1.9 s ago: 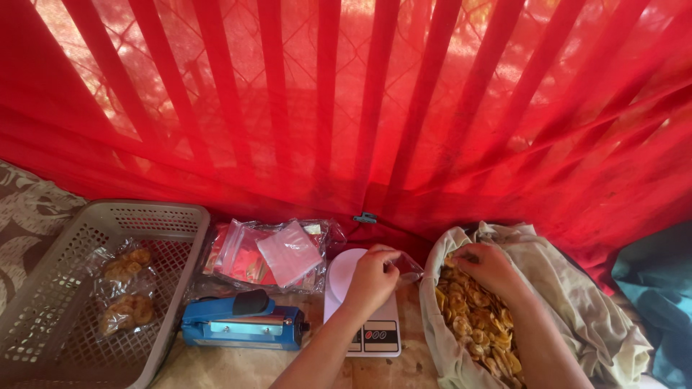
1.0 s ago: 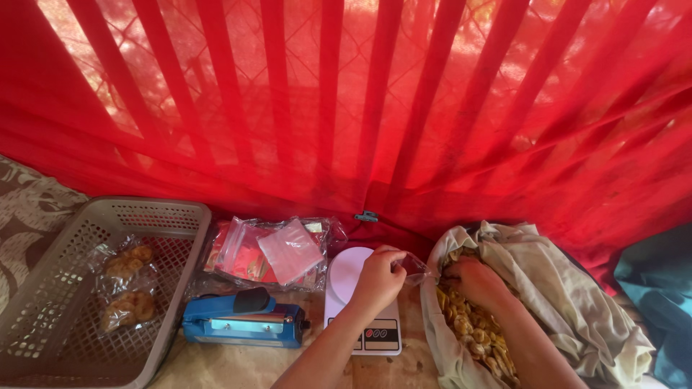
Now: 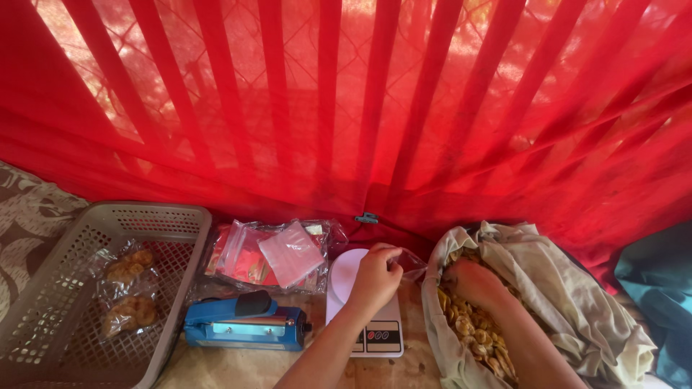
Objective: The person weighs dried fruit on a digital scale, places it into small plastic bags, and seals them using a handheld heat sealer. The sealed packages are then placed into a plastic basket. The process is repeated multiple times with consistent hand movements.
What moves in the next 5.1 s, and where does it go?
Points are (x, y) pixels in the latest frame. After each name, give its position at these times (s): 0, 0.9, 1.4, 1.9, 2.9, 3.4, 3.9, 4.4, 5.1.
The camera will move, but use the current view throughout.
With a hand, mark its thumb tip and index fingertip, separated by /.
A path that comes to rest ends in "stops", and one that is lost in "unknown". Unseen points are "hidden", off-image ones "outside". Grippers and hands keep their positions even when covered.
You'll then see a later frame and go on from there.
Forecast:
small clear plastic bag: (412, 266) (428, 273) (425, 279) (425, 274) (410, 281) (410, 266) (414, 264) (417, 265) (419, 270)
left hand: (397, 266)/(401, 251) (422, 261)/(423, 268) (422, 257)/(426, 270) (427, 266)/(430, 269) (406, 269)/(413, 259) (397, 264)/(403, 252) (399, 267)/(404, 251) (405, 271)/(409, 254) (423, 277)/(417, 262)
right hand: (448, 284)/(443, 278) (439, 265)/(434, 256) (434, 276)/(428, 258) (434, 272)/(435, 258) (419, 266)/(420, 259) (454, 248)/(446, 247) (468, 258)/(464, 251) (459, 264)/(451, 257) (438, 264)/(431, 255)

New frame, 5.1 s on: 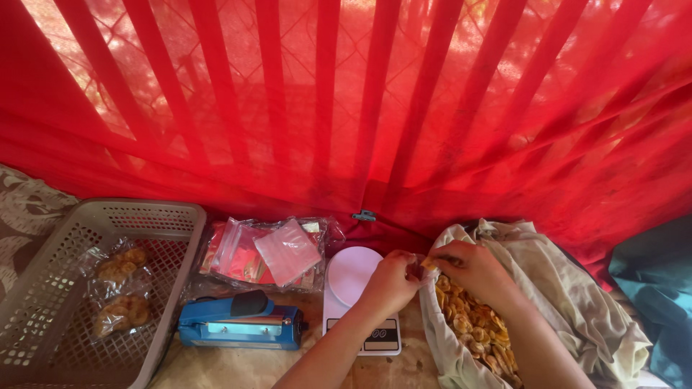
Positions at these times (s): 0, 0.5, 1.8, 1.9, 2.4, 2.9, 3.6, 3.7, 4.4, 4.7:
dried fruit slice: hidden hidden (444, 270) (430, 272) hidden hidden hidden hidden hidden hidden
left hand: (423, 276)/(416, 260) (404, 273)/(408, 255) (414, 282)/(415, 266) (423, 283)/(420, 269) (405, 277)/(408, 258) (403, 278)/(407, 259) (401, 279)/(406, 261) (403, 279)/(408, 261) (397, 270)/(400, 251) (399, 273)/(401, 253)
right hand: (437, 262)/(430, 253) (454, 269)/(448, 262) (451, 274)/(450, 268) (440, 275)/(436, 267) (444, 295)/(445, 280) (459, 298)/(450, 282) (455, 275)/(453, 270) (455, 267)/(453, 263) (449, 307)/(442, 288) (467, 285)/(463, 276)

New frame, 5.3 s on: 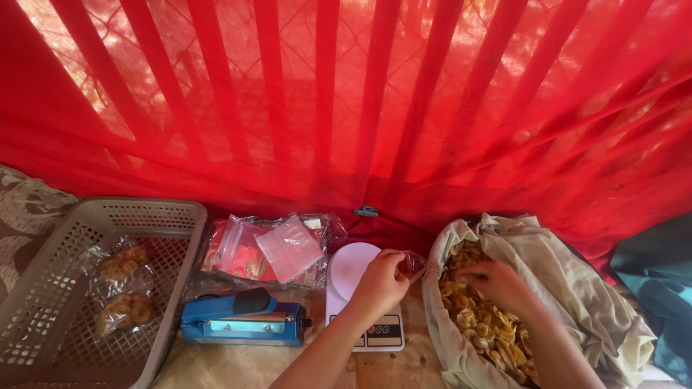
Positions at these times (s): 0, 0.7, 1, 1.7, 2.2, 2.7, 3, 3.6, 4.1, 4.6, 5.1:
left hand: (401, 274)/(405, 254) (398, 270)/(401, 250) (412, 277)/(418, 257) (407, 272)/(410, 253) (412, 271)/(410, 252) (405, 272)/(407, 254) (422, 274)/(414, 255) (404, 271)/(405, 252) (426, 281)/(421, 259) (409, 276)/(411, 257) (416, 277)/(413, 261)
right hand: (461, 279)/(455, 273) (452, 296)/(444, 286) (448, 263)/(443, 255) (463, 276)/(461, 272) (449, 268)/(444, 260) (456, 281)/(456, 277) (439, 259)/(434, 247) (465, 296)/(466, 288) (444, 261)/(443, 250) (459, 282)/(462, 277) (453, 268)/(452, 263)

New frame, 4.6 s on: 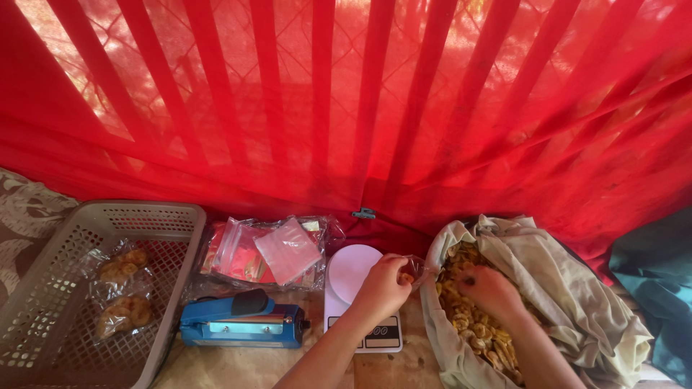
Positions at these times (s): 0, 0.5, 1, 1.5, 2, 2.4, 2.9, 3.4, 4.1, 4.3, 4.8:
small clear plastic bag: (414, 272) (411, 275) (412, 274) (429, 275) (442, 279) (448, 279) (417, 273) (392, 272) (388, 264) (380, 258) (387, 259)
left hand: (405, 279)/(406, 260) (411, 280)/(409, 264) (408, 280)/(409, 263) (426, 272)/(426, 267) (441, 287)/(444, 277) (444, 272)/(444, 267) (409, 265)/(416, 256) (384, 260)/(391, 254) (380, 258)/(388, 246) (370, 254)/(377, 241) (375, 252)/(382, 241)
right hand: (455, 284)/(458, 280) (449, 270)/(448, 266) (457, 275)/(456, 269) (436, 270)/(431, 263) (453, 274)/(444, 263) (478, 267)/(467, 257) (427, 264)/(425, 256) (386, 253)/(388, 247) (399, 254)/(394, 246) (403, 254)/(393, 247) (439, 273)/(439, 270)

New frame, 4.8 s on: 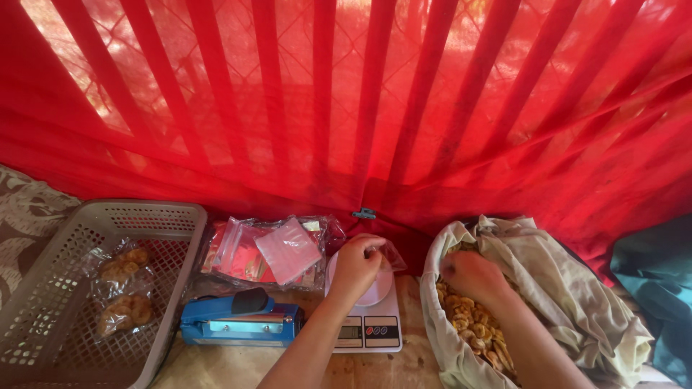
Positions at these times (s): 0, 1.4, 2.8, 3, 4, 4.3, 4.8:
small clear plastic bag: (388, 256) (404, 267) (361, 266) (362, 268) (360, 266) (372, 266) (386, 291)
left hand: (376, 250)/(384, 239) (394, 266)/(399, 252) (356, 286)/(364, 275) (355, 287)/(364, 277) (356, 297)/(359, 273) (351, 284)/(357, 261) (374, 308)/(373, 300)
right hand: (439, 271)/(440, 267) (463, 285)/(451, 275) (386, 285)/(381, 278) (399, 286)/(401, 281) (391, 296)/(377, 275) (399, 275)/(401, 268) (406, 283)/(397, 275)

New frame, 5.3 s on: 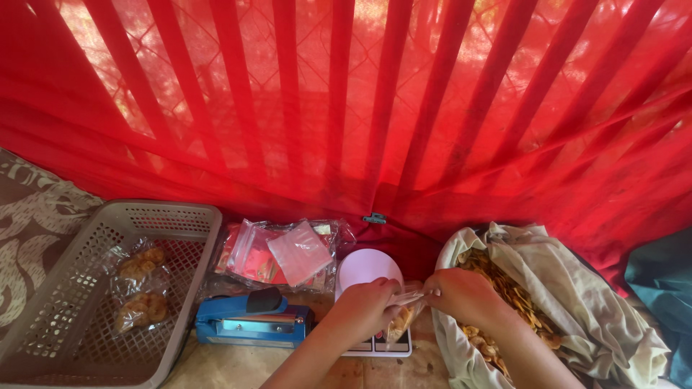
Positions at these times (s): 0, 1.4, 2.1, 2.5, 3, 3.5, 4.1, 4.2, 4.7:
small clear plastic bag: (403, 310) (406, 269) (396, 244) (392, 249) (394, 250) (403, 271) (390, 254) (390, 254) (384, 260)
left hand: (400, 312)/(396, 304) (398, 258)/(391, 253) (380, 256)/(375, 237) (375, 256)/(378, 244) (367, 258)/(377, 256) (383, 266)/(391, 269) (362, 258)/(371, 257) (361, 258)/(370, 254) (359, 244)/(375, 245)
right hand: (428, 301)/(428, 297) (433, 262)/(431, 248) (417, 247)/(415, 243) (415, 243)/(412, 241) (419, 244)/(414, 242) (401, 264)/(404, 233) (406, 251)/(405, 242) (407, 250)/(400, 248) (410, 252)/(400, 250)

